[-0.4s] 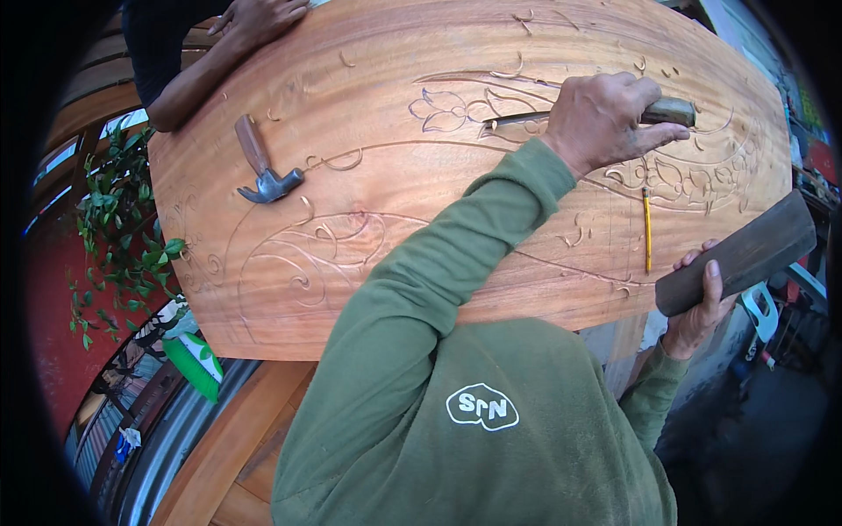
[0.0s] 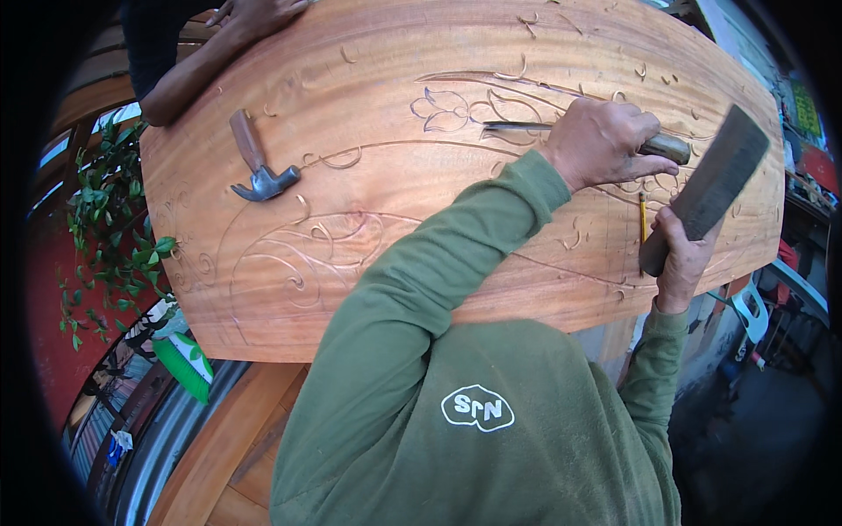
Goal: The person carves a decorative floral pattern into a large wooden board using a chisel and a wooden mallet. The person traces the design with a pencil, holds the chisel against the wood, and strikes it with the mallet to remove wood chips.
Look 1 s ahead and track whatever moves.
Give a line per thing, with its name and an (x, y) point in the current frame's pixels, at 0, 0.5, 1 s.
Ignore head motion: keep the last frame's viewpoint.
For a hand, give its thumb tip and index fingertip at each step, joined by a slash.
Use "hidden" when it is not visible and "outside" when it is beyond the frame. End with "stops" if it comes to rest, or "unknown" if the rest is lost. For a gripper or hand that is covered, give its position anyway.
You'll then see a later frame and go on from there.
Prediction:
dark wooden mallet: (707, 189) (711, 213) (671, 227)
left hand: (673, 176)/(640, 138) (654, 168)/(648, 149) (651, 174)/(640, 165)
right hand: (666, 209)/(690, 191) (670, 222)/(702, 206) (633, 237)/(675, 219)

